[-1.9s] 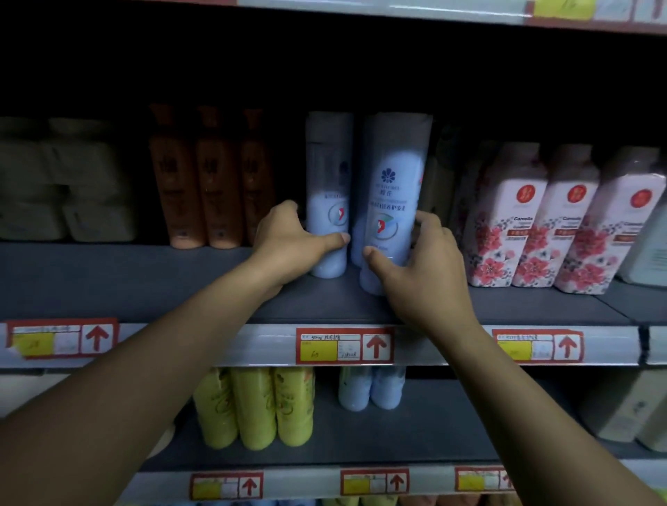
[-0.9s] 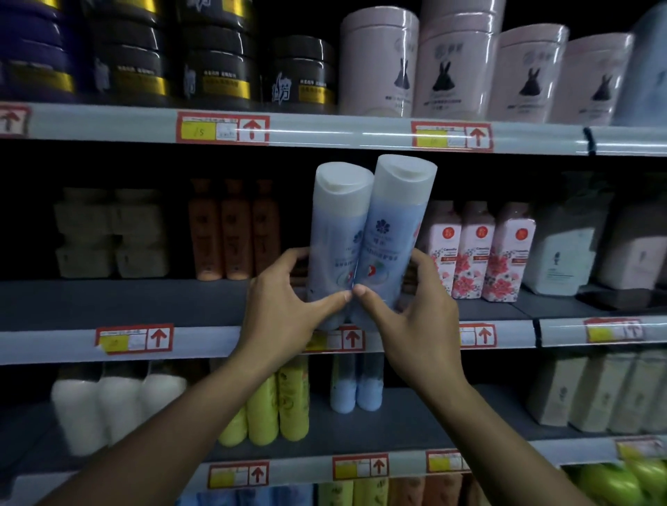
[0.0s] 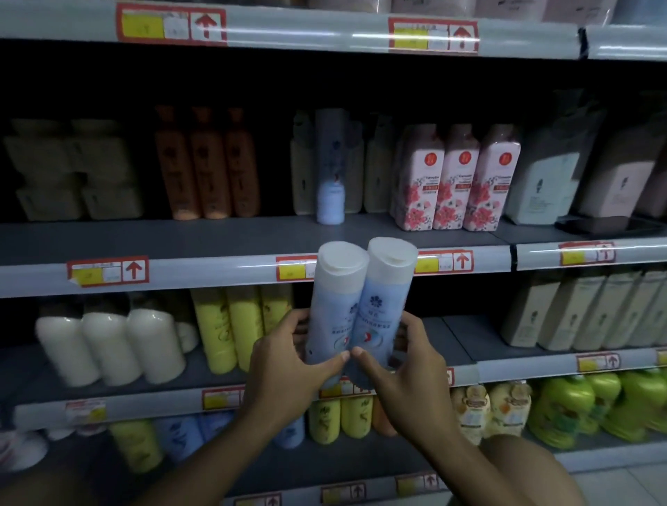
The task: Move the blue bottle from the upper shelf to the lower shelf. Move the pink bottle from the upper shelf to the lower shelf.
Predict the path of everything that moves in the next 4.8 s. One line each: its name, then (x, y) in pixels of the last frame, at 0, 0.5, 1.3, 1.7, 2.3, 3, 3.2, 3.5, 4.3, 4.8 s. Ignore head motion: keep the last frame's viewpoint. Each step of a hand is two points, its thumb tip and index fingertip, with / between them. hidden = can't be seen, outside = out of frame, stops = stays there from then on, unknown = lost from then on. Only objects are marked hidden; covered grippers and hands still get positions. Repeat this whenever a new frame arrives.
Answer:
light blue bottle with white cap: (336, 308) (335, 353) (329, 309) (324, 311) (324, 310) (322, 309) (321, 310) (322, 322) stops
light blue bottle with white cap: (382, 303) (371, 343) (356, 307) (353, 308) (352, 307) (350, 307) (350, 309) (352, 314) stops
left hand: (350, 357)/(323, 317) (349, 388)/(325, 357) (342, 334)/(320, 319) (338, 337)/(315, 323) (337, 340)/(315, 324) (337, 336)/(312, 321) (338, 341)/(314, 320) (331, 342)/(312, 318) (314, 294)/(315, 281) (307, 261)/(310, 247)
right hand: (355, 354)/(382, 316) (354, 387)/(374, 357) (347, 334)/(364, 313) (345, 343)/(363, 315) (346, 342)/(363, 312) (345, 340)/(362, 310) (345, 341)/(362, 308) (352, 346)/(371, 316) (382, 306)/(388, 290) (370, 258)/(377, 241)

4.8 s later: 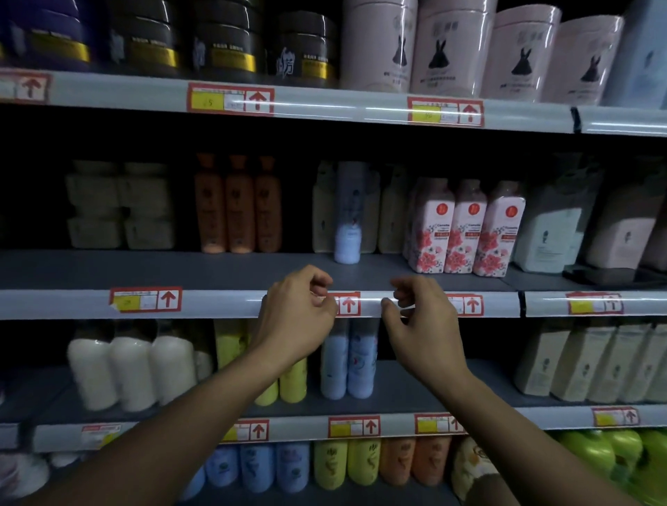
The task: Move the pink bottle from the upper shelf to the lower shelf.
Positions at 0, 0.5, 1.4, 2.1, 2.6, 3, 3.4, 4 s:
light blue bottle with white cap: (349, 213) (349, 213) (348, 214) (356, 209) (393, 295) (412, 349) (408, 363) (400, 349)
pink floral pump bottle: (431, 226) (431, 226) (433, 227) (468, 221) (507, 293) (503, 353) (506, 383) (473, 369)
left hand: (328, 297)/(331, 285) (353, 253)/(336, 235) (365, 241)/(342, 228) (376, 253)/(348, 227) (415, 344)/(390, 310) (431, 395)/(404, 354) (421, 402)/(403, 372) (415, 385)/(392, 354)
right hand: (386, 298)/(393, 282) (412, 252)/(436, 233) (412, 244)/(446, 236) (438, 255)/(483, 239) (479, 329)/(527, 307) (483, 395)/(521, 367) (489, 417)/(518, 394) (465, 394)/(489, 376)

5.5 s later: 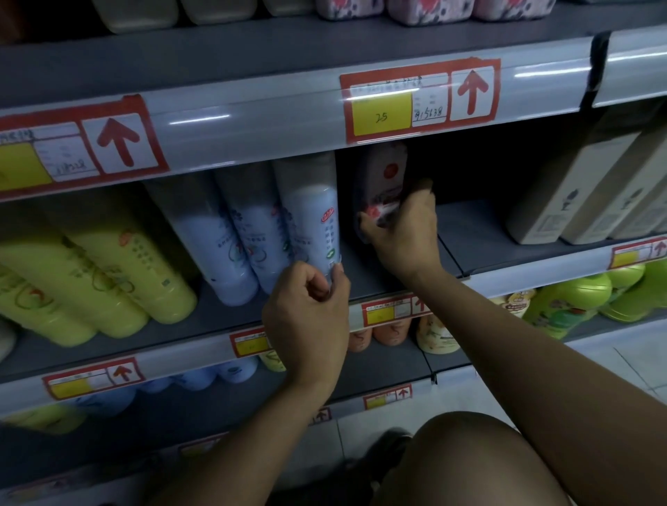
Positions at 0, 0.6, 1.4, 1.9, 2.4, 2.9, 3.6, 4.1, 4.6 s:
light blue bottle with white cap: (311, 214) (313, 215) (311, 239) stops
pink floral pump bottle: (381, 188) (376, 183) (376, 203) (376, 203) (376, 203) (376, 203) (376, 203) (376, 203) hidden
pink floral pump bottle: (430, 10) (430, 10) (430, 10) (430, 10) (430, 10) outside outside outside (525, 105)
pink floral pump bottle: (514, 8) (514, 8) (514, 8) (514, 8) (514, 8) outside outside outside outside
left hand: (335, 264)/(322, 294) (336, 262)/(322, 296) (310, 266)/(286, 283) (299, 219)/(238, 239) (370, 65)/(339, 39) outside outside unknown
right hand: (361, 218)/(402, 190) (354, 218)/(401, 181) (437, 234)/(455, 198) (544, 170)/(581, 126) (587, 50)/outside outside outside outside outside

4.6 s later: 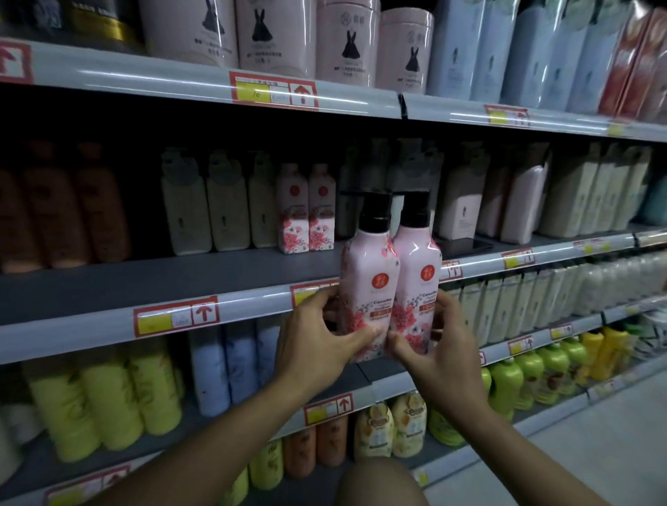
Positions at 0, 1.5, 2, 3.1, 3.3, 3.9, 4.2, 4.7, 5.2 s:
pink floral pump bottle: (369, 290) (327, 344) (319, 336) stops
pink floral pump bottle: (415, 284) (362, 331) (347, 325) (343, 328) stops
left hand: (380, 327)/(356, 294) (340, 358)/(320, 345) (320, 359)/(309, 349) (325, 373)/(308, 340) (324, 382)/(311, 343) (310, 372)/(311, 342) (316, 353)/(315, 322) (298, 309)/(296, 273) (286, 256)/(283, 237)
right hand: (387, 337)/(420, 295) (350, 360)/(369, 333) (331, 352)/(355, 334) (338, 357)/(354, 335) (332, 341)/(356, 331) (340, 335)/(349, 335) (356, 323)/(362, 319) (373, 287)/(374, 291) (349, 249)/(354, 238)

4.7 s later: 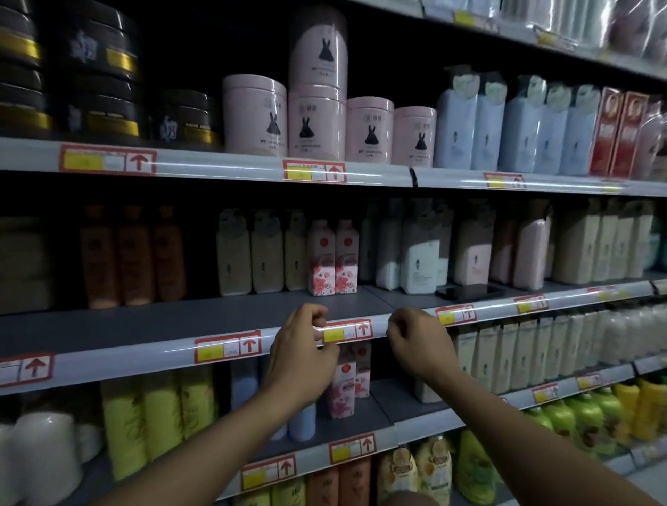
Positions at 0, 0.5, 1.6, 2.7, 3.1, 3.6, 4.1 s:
pink floral pump bottle: (321, 258) (321, 258) (323, 262) (374, 334) (377, 385) (381, 408) (381, 387)
pink floral pump bottle: (347, 257) (347, 257) (351, 261) (414, 334) (415, 383) (413, 409) (411, 384)
left hand: (330, 340)/(328, 310) (317, 297)/(315, 281) (331, 278)/(309, 267) (381, 362)/(359, 331) (385, 410)/(367, 374) (381, 430)/(372, 394) (385, 401)/(371, 381)
right hand: (392, 325)/(393, 329) (371, 292)/(375, 282) (342, 277)/(357, 261) (401, 366)/(421, 332) (407, 415)/(417, 376) (400, 437)/(414, 406) (401, 408)/(412, 383)

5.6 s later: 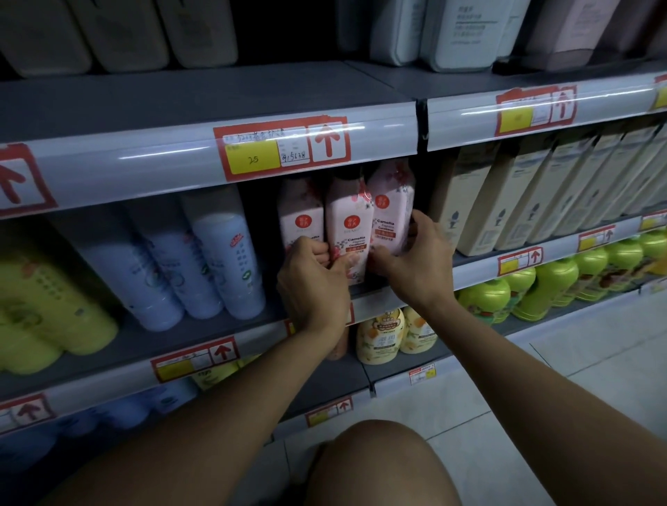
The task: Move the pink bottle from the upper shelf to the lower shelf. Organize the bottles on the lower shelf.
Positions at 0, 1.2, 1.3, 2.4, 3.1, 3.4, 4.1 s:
left hand: (354, 255)/(329, 255) (333, 285)/(327, 278) (326, 298)/(318, 285) outside outside outside outside
right hand: (369, 247)/(398, 217) (366, 255)/(402, 230) (365, 262)/(399, 239) outside outside outside outside

